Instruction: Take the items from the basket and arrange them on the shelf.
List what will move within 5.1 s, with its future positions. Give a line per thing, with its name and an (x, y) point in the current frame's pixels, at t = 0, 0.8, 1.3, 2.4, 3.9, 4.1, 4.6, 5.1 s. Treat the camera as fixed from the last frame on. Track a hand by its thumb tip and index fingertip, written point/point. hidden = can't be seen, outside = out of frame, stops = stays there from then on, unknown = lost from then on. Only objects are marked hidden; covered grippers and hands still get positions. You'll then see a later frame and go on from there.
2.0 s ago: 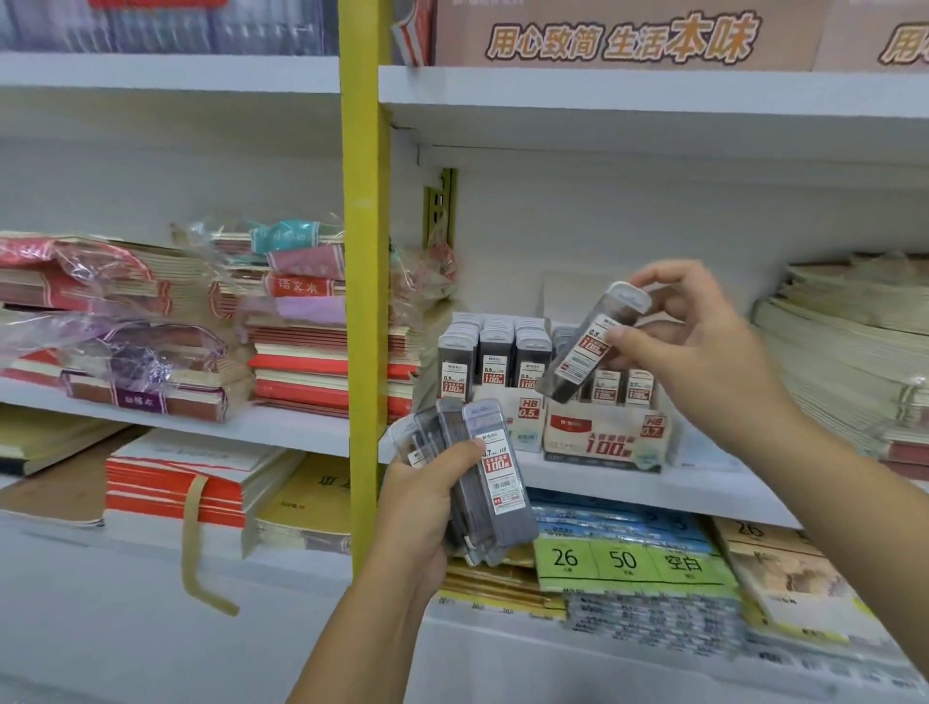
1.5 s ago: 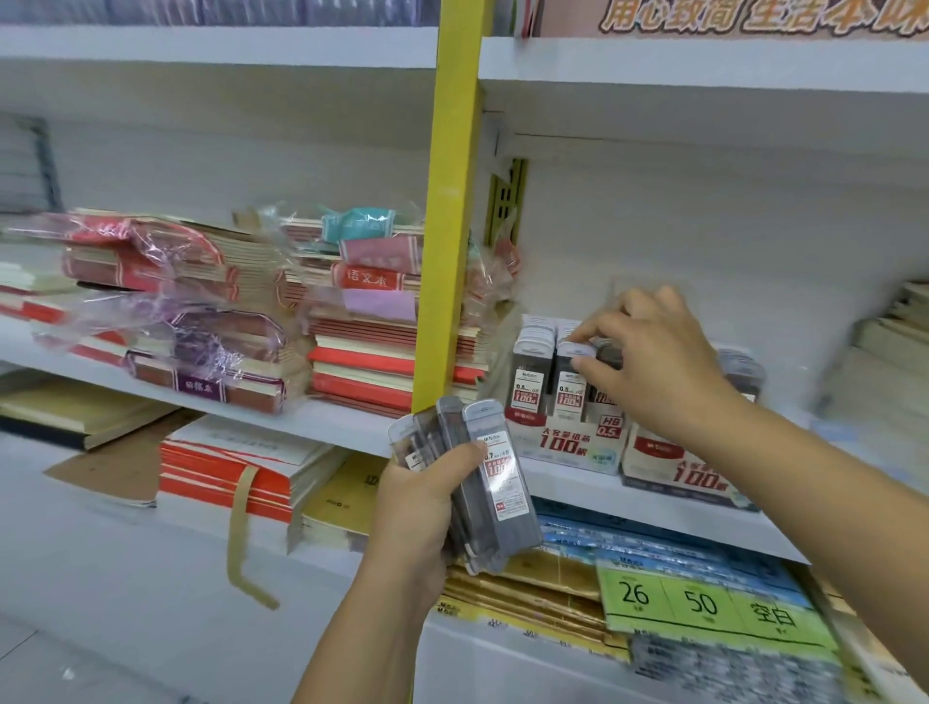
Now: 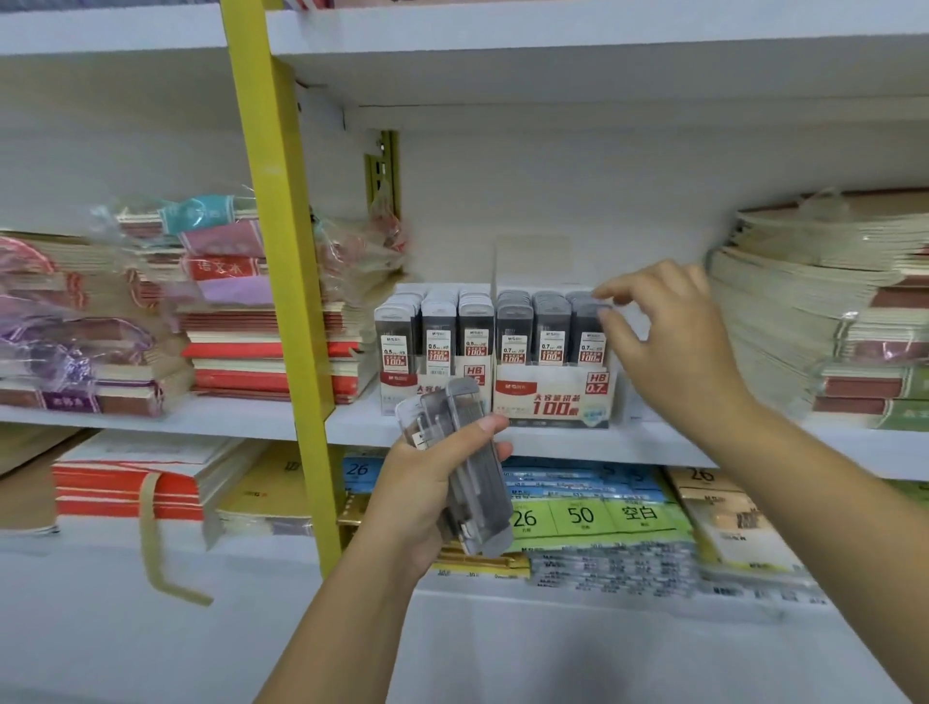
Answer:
bunch of pencil lead cases: (459, 464) (505, 579) (489, 544) (477, 504) (465, 529) (449, 498) (422, 468) (445, 501)
grey-capped pencil lead case: hidden (577, 532) (579, 478) hidden hidden hidden hidden hidden
grey-capped pencil lead case: hidden hidden hidden (505, 514) (556, 473) (578, 350) (522, 329) (518, 347)
left hand: (514, 432)/(499, 415) (558, 544)/(550, 528) (528, 494)/(521, 483) (520, 453)/(524, 463) (512, 498)/(497, 481) (476, 448)/(475, 450) (453, 435)/(445, 417) (487, 472)/(490, 465)
right hand: (599, 309)/(591, 294) (578, 487)/(568, 469) (600, 441)/(585, 410) (494, 523)/(533, 487) (583, 464)/(584, 429) (607, 338)/(619, 315) (525, 306)/(526, 273) (508, 399)/(496, 384)

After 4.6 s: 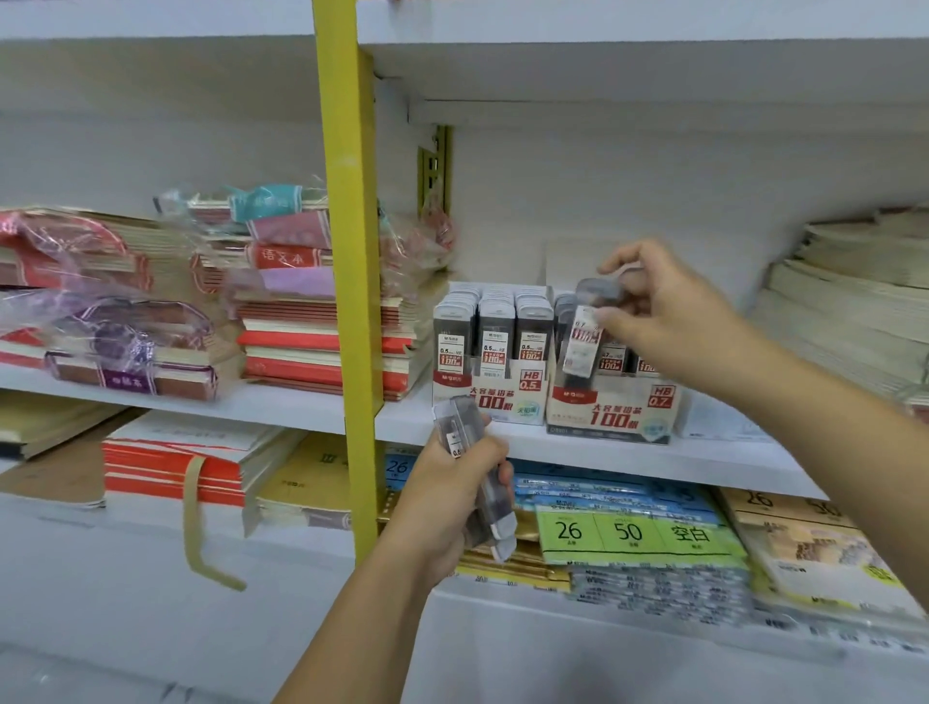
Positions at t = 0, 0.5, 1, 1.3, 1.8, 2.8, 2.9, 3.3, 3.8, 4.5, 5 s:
bunch of pencil lead cases: (476, 473) (504, 510) (531, 547) (500, 540) (483, 502) (446, 481) (463, 497) (503, 544) (489, 525) (429, 474) (440, 458)
grey-capped pencil lead case: (586, 337) (580, 355) (580, 355) (580, 355) (580, 355) hidden hidden hidden hidden hidden hidden
grey-capped pencil lead case: hidden (523, 504) (590, 515) (611, 511) (579, 504) hidden hidden hidden hidden hidden hidden
white-capped pencil lead case: hidden hidden hidden hidden hidden (467, 482) (495, 497) (582, 505) (591, 515) (542, 323) (526, 341)
left hand: (509, 442)/(502, 423) (551, 484)/(551, 477) (603, 514)/(580, 496) (561, 522)/(544, 496) (529, 447)/(509, 433) (471, 452)/(483, 425) (500, 467)/(511, 438) (552, 525)/(555, 513) (535, 497)/(533, 465) (451, 412)/(456, 409) (455, 432)/(458, 406)
right hand: (592, 313)/(598, 280) (576, 409)/(565, 393) (616, 468)/(618, 461) (624, 518)/(622, 483) (565, 513)/(549, 418) (507, 396)/(492, 380) (511, 440)/(500, 411) (595, 477)/(592, 466) (601, 543)/(592, 478) (542, 319)/(572, 261) (494, 328)/(492, 299)

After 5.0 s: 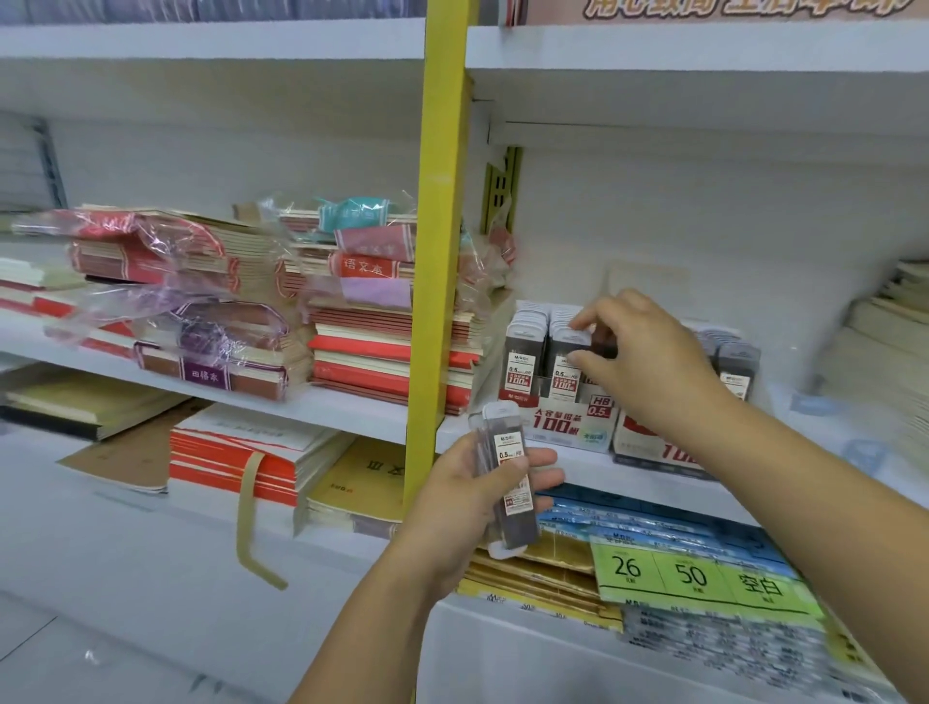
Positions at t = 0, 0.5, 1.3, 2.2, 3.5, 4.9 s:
bunch of pencil lead cases: (505, 479) (552, 534) (504, 501) hidden hidden hidden
white-capped pencil lead case: (509, 473) (587, 516) (598, 333) hidden hidden hidden
white-capped pencil lead case: hidden hidden hidden (588, 541) (596, 321) hidden
left hand: (523, 453)/(525, 427) (608, 509)/(604, 480) (521, 461)/(531, 454) (600, 538)/(609, 532) (553, 453)/(505, 374) outside
right hand: (566, 350)/(566, 321) (606, 472)/(608, 439) (612, 313)/(619, 285) (609, 491)/(594, 471) (597, 319)/(622, 267) outside

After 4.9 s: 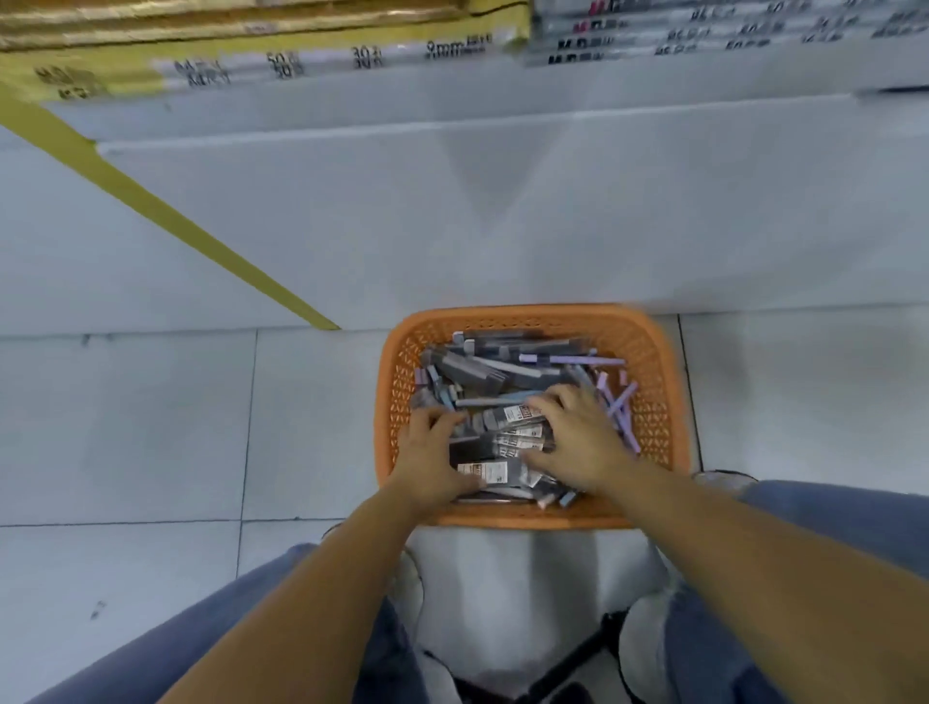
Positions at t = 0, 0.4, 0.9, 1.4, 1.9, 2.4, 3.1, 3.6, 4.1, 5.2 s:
bunch of grey pencil lead cases: (505, 441) (501, 446) (514, 429) (491, 335) hidden hidden hidden hidden hidden hidden
left hand: (483, 481)/(460, 414) (485, 468)/(469, 428) (476, 470)/(474, 452) (495, 344)/(494, 346) unknown
right hand: (517, 449)/(525, 400) (515, 443)/(519, 401) (538, 417)/(538, 395) (527, 326)/(541, 311) unknown

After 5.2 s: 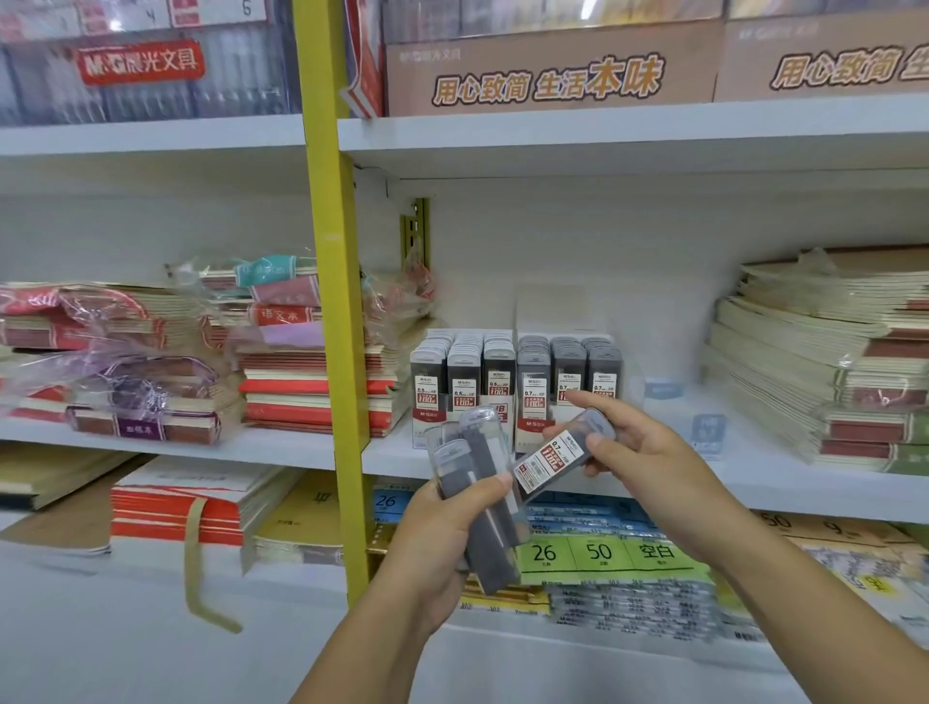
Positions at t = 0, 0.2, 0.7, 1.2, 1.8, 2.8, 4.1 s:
bunch of grey pencil lead cases: (480, 499) (480, 492) (482, 489) (495, 522) (486, 517) (482, 484) (486, 472)
grey-capped pencil lead case: (559, 456) (568, 391) (536, 382) hidden hidden hidden hidden
grey-capped pencil lead case: hidden hidden hidden (535, 486) (546, 464) (567, 379) hidden
left hand: (513, 482)/(500, 464) (511, 475)/(504, 459) (505, 475)/(503, 467) (538, 491)/(540, 481) (528, 490)/(524, 468) (503, 471)/(515, 452) (519, 457)/(521, 477)
right hand: (580, 431)/(558, 392) (602, 375)/(609, 337) (539, 374)/(525, 343) (537, 449)/(527, 412) (559, 442)/(558, 412) (554, 371)/(548, 338) (608, 324)/(622, 295)

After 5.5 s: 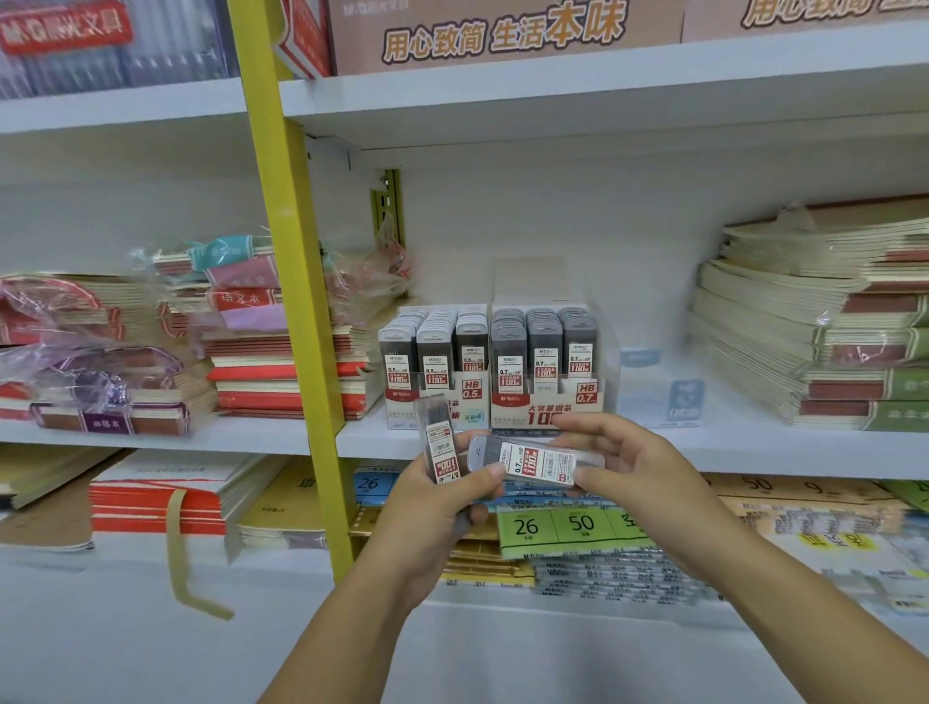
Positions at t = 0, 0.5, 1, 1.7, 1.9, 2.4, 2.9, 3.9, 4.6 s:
grey-capped pencil lead case: (536, 463) (579, 361) (578, 357) hidden hidden hidden hidden hidden hidden
grey-capped pencil lead case: hidden hidden (469, 435) (521, 461) (526, 478) (560, 326) (549, 360) hidden hidden
left hand: (505, 469)/(493, 441) (468, 420)/(484, 421) (488, 443)/(501, 432) (487, 441)/(490, 427) (503, 440)/(508, 415) (519, 449)/(505, 391) (519, 458)/(512, 401) outside outside
right hand: (567, 474)/(548, 421) (575, 355)/(589, 289) (559, 341)/(548, 311) (547, 469)/(530, 439) (528, 493)/(499, 404) (562, 313)/(567, 273) (559, 345)/(542, 320) outside outside

